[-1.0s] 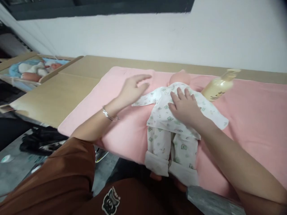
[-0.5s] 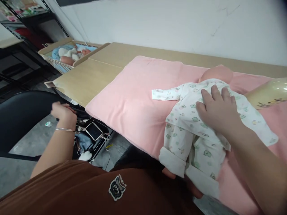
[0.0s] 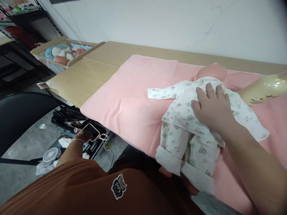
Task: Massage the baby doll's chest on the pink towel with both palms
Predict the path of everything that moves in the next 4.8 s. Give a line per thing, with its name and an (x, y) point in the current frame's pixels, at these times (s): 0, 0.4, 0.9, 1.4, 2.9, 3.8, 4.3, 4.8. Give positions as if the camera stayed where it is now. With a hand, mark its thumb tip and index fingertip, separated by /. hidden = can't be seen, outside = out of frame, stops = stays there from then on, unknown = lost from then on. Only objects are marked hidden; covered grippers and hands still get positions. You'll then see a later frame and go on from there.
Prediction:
left hand: (92, 121)/(91, 130) (87, 128)/(88, 130) (84, 131)/(88, 130) (83, 129)/(88, 128) (83, 129)/(88, 128) (81, 128)/(87, 126) (79, 129)/(85, 126) (80, 131)/(89, 126)

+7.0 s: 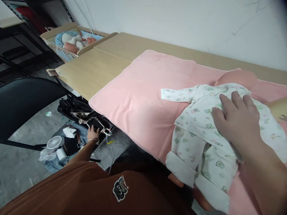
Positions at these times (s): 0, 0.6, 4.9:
left hand: (99, 128)/(93, 125) (100, 132)/(97, 128) (106, 124)/(93, 118)

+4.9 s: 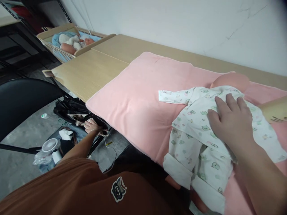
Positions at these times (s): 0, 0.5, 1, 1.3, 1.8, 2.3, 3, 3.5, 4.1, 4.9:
left hand: (104, 126)/(90, 120) (91, 115)/(79, 110) (134, 70)/(119, 40) (267, 93)/(275, 66) outside outside outside outside outside unknown
right hand: (211, 109)/(214, 97) (211, 108)/(215, 97) (210, 109)/(214, 97) outside outside outside (280, 95)/outside (276, 97)/outside (275, 93)/outside unknown

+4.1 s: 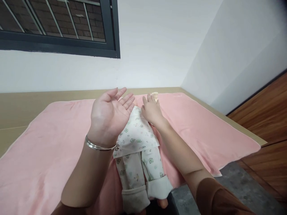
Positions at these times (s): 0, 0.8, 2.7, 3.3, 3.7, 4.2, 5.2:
left hand: (120, 91)/(125, 86) (150, 101)/(152, 88) (96, 92)/(110, 82) (126, 112)/(128, 108) (126, 114)/(128, 109) (126, 115)/(128, 110) (130, 114)/(129, 114)
right hand: (145, 107)/(144, 97) (144, 117)/(141, 89) (129, 144)/(126, 103) (132, 115)/(128, 110) (132, 119)/(131, 111) (131, 121)/(130, 112) (135, 114)/(138, 112)

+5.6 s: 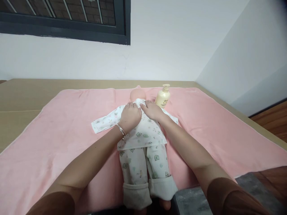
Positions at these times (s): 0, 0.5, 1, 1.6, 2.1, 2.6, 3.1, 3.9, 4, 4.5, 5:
right hand: (141, 104)/(144, 106) (142, 105)/(143, 107) (142, 105)/(143, 106) (143, 107)/(144, 108) (145, 108)/(145, 109) (145, 108)/(145, 109) (143, 109)/(145, 109) (142, 106)/(146, 105) (142, 106)/(145, 103) (141, 107)/(144, 106) (140, 109)/(138, 104)

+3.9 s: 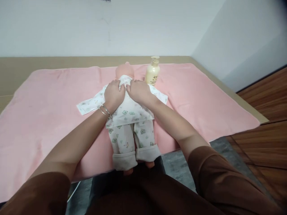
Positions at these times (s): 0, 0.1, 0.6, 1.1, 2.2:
left hand: (123, 85)/(123, 86) (123, 85)/(123, 86) (122, 86)/(122, 85) (120, 85)/(120, 82) (117, 83)/(121, 83)
right hand: (127, 85)/(133, 84) (128, 84)/(131, 82) (126, 85)/(131, 85) (125, 87)/(124, 82) (123, 90)/(123, 78)

